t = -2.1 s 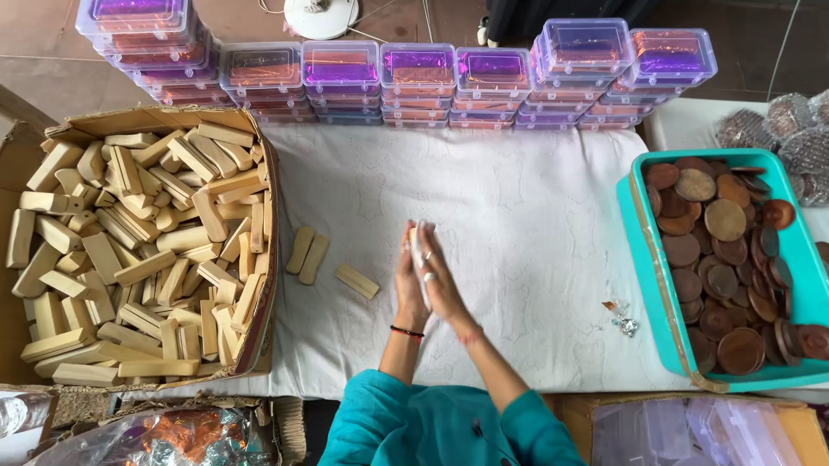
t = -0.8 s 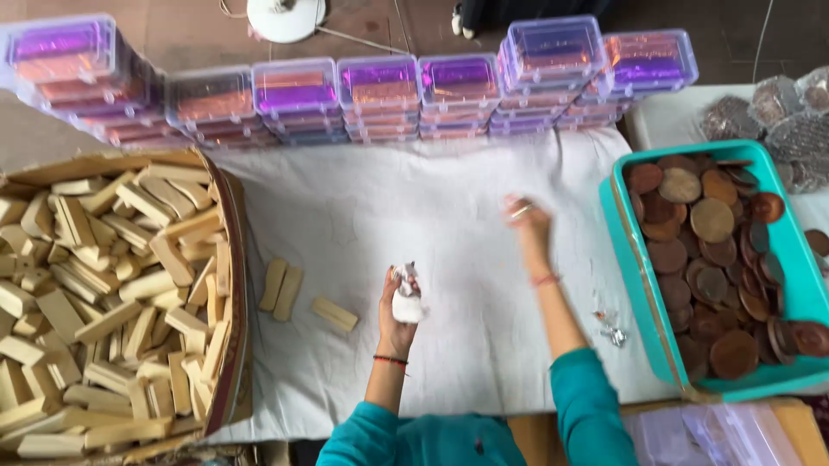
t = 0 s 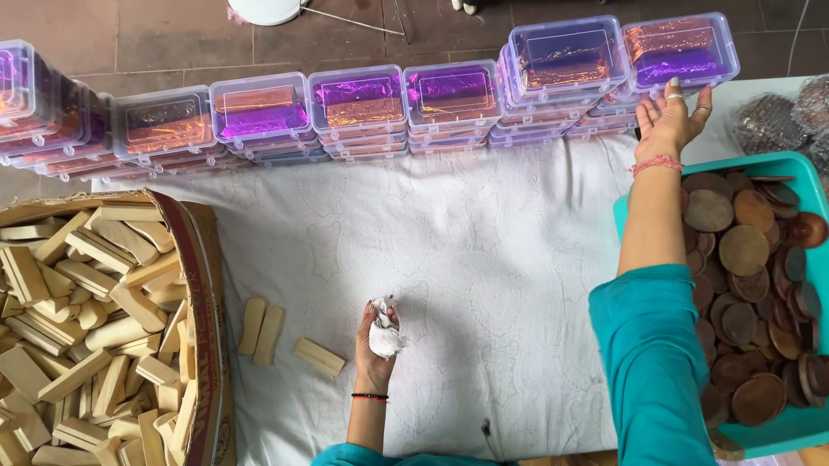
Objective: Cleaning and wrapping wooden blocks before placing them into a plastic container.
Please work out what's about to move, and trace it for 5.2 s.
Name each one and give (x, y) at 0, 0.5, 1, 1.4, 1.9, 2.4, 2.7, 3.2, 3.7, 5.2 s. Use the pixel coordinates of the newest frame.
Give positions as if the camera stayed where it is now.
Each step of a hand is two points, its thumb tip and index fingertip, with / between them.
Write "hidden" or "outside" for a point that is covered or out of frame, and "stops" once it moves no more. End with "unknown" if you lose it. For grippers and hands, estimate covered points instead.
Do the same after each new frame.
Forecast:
white wiping cloth: (385, 330) (388, 335) (406, 351) (394, 363) (370, 392) (390, 359) (379, 343) (371, 341) (368, 339) (361, 345)
clear plastic box with purple and copper wrapped blocks: (679, 52) (679, 52) (679, 52) (679, 52) (679, 52) (679, 52) (679, 52) (682, 47) (604, 161) (473, 91)
left hand: (372, 310)/(374, 302) (378, 313)/(380, 303) (392, 328)/(391, 313) (384, 353)/(387, 327) (346, 361)/(350, 333) (378, 341)/(376, 317) (363, 325)/(365, 307) (356, 322)/(359, 308) (354, 319)/(357, 306) (344, 325)/(348, 316)
right hand: (673, 79)/(706, 85) (671, 83)/(704, 92) (420, 351)/(431, 318) (394, 373)/(390, 337) (388, 406)/(368, 375) (456, 304)/(444, 291) (673, 116)/(649, 124) (688, 61)/(680, 78) (614, 193)/(611, 195) (572, 71)/(558, 108)

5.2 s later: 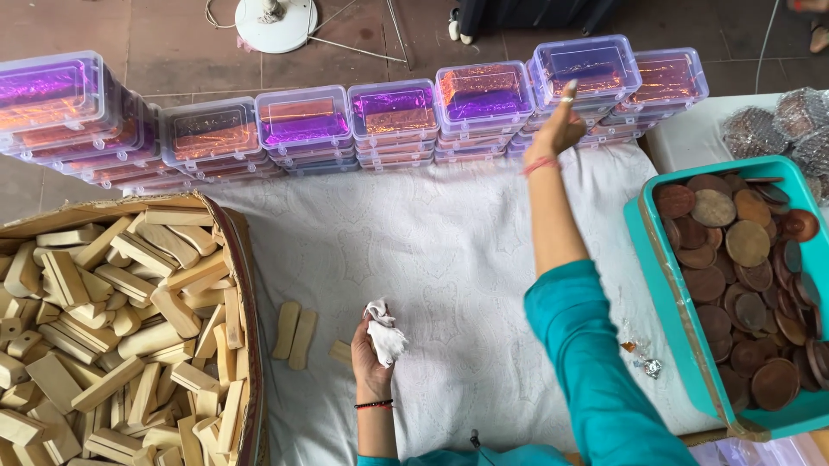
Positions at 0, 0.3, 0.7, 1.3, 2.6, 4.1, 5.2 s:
white wiping cloth: (385, 335) (385, 334) (393, 333) (374, 338) (446, 350) (397, 361) (416, 338)
clear plastic box with navy and copper wrapped blocks: (587, 70) (590, 75) (525, 154) (407, 107) (392, 143) stops
left hand: (368, 316)/(372, 308) (370, 316)/(373, 307) (377, 313)/(381, 303) (355, 323)/(362, 311) (396, 365)/(395, 349) (390, 361)/(404, 336) (392, 346)/(415, 325)
right hand: (576, 79)/(563, 113) (586, 93)/(588, 110) (521, 183)/(515, 179) (395, 121)/(397, 128) (467, 346)/(464, 334) (409, 397)/(389, 365) (418, 369)/(411, 335)

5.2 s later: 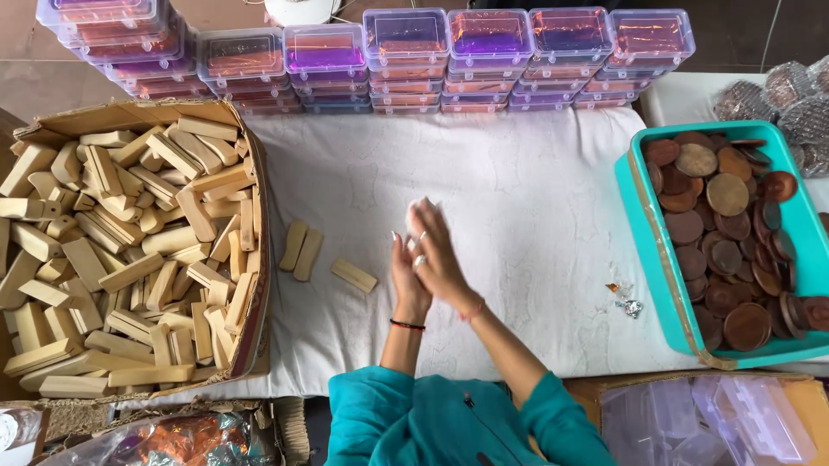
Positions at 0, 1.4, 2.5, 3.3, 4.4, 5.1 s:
white wiping cloth: (417, 214) (429, 218) (510, 213) (427, 221) (410, 240) (438, 229)
pale wooden block: hidden (419, 224) (498, 199) (513, 218) stops
pale wooden block: (354, 276) (354, 276) hidden (416, 252) hidden hidden
left hand: (395, 238)/(417, 227) (406, 239)/(422, 255) (373, 254)/(336, 239) (377, 236)/(421, 215) (402, 239)/(405, 210) (428, 230)/(431, 207)
right hand: (417, 245)/(413, 208) (421, 238)/(432, 211) (502, 212)/(512, 206) (439, 241)/(425, 211) (420, 257)/(412, 224) (453, 242)/(451, 206)

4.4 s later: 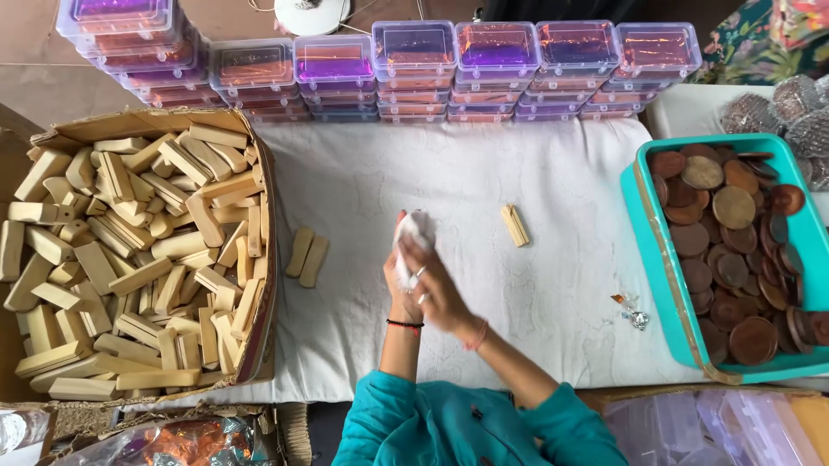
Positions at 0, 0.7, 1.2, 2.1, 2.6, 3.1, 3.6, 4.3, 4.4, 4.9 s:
white wiping cloth: (412, 246) (440, 236) (460, 219) (448, 219) (446, 228) (425, 246) (439, 227) (428, 234) (413, 244) (447, 230)
pale wooden block: hidden hidden (452, 250) (439, 253) (432, 246) (441, 245) (449, 243) (432, 266) (419, 234) (453, 257)
left hand: (403, 245)/(407, 216) (429, 237)/(433, 214) (454, 242)/(452, 221) (427, 242)/(436, 224) (419, 239)/(429, 215) (419, 244)/(434, 230) (458, 242)/(443, 229) (428, 249)/(431, 231) (416, 245)/(424, 234) (439, 249)/(430, 236)
right hand: (421, 263)/(414, 231) (455, 249)/(453, 213) (471, 217)/(464, 225) (452, 240)/(448, 227) (448, 251)/(442, 222) (428, 266)/(415, 234) (461, 212)/(451, 203) (434, 237)/(432, 207) (420, 270)/(416, 235) (472, 212)/(457, 206)

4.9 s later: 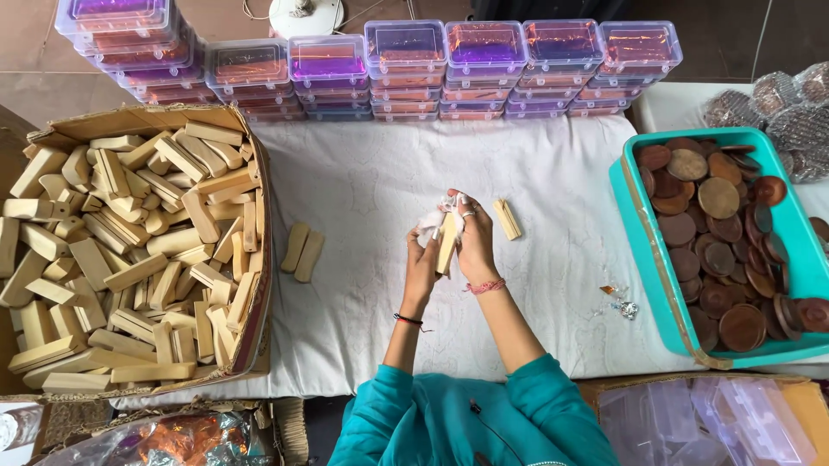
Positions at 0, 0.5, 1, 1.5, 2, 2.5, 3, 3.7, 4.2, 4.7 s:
white wiping cloth: (440, 217) (431, 224) (435, 221) (421, 251) (435, 221) (437, 235) (511, 225) (452, 271) (513, 221) (531, 232)
pale wooden block: (506, 219) (506, 219) (506, 219) (506, 219) (506, 219) (506, 219) (506, 219) (435, 241) (507, 198) (530, 199)
pale wooden block: (447, 245) (433, 243) (419, 241) (406, 239) (432, 254) (430, 219) (422, 231) (421, 223) (496, 190) (521, 196)
left hand: (433, 237)/(424, 225) (424, 236)/(427, 225) (422, 234)/(422, 207) (392, 234)/(409, 217) (424, 233)/(439, 223) (430, 231)/(431, 212) (416, 231)/(419, 222) (427, 227)/(428, 215) (416, 239)/(417, 233) (325, 250)/(300, 236)
right hand: (464, 199)/(450, 194) (444, 233)/(438, 212) (427, 239)/(421, 204) (427, 283)/(413, 273) (435, 231)/(444, 202) (441, 246)/(442, 218) (502, 219)/(525, 209) (436, 255)/(435, 259) (498, 216)/(510, 215) (522, 220)/(544, 215)

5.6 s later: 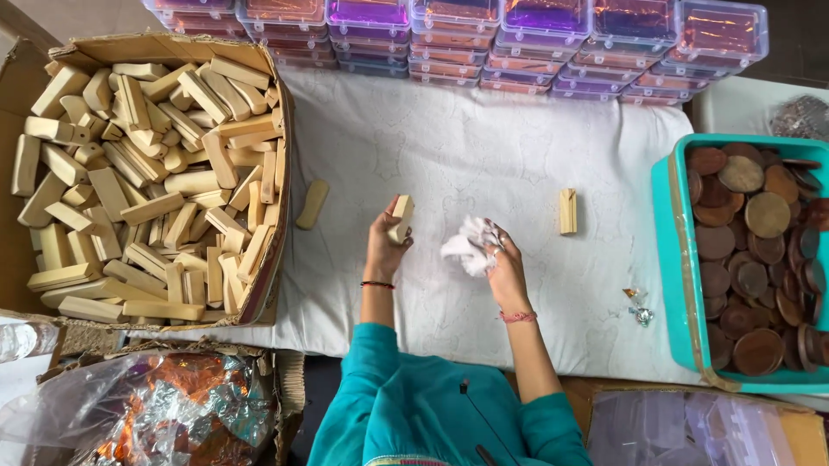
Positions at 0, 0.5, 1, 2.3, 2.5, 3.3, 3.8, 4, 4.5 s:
white wiping cloth: (470, 246) (454, 200) (437, 241) (439, 223) (442, 220) (429, 213) (457, 206) (468, 194) (441, 226)
pale wooden block: (400, 219) (440, 239) hidden hidden (431, 244) (429, 237) (460, 236) (476, 220) (443, 199)
left hand: (399, 221)/(400, 198) (403, 213)/(445, 206) (401, 208)/(448, 206) (399, 206)/(449, 198) (388, 210)/(449, 206) (383, 208)/(434, 198) (441, 216)/(449, 216) (463, 230)/(461, 225) (428, 213)/(445, 215)
right hand: (488, 245)/(484, 224) (455, 232)/(439, 204) (432, 242)/(426, 223) (434, 256)/(411, 240) (442, 242)/(435, 229) (442, 253)/(420, 219) (468, 196)/(462, 189) (496, 191)/(488, 179) (446, 253)/(438, 236)

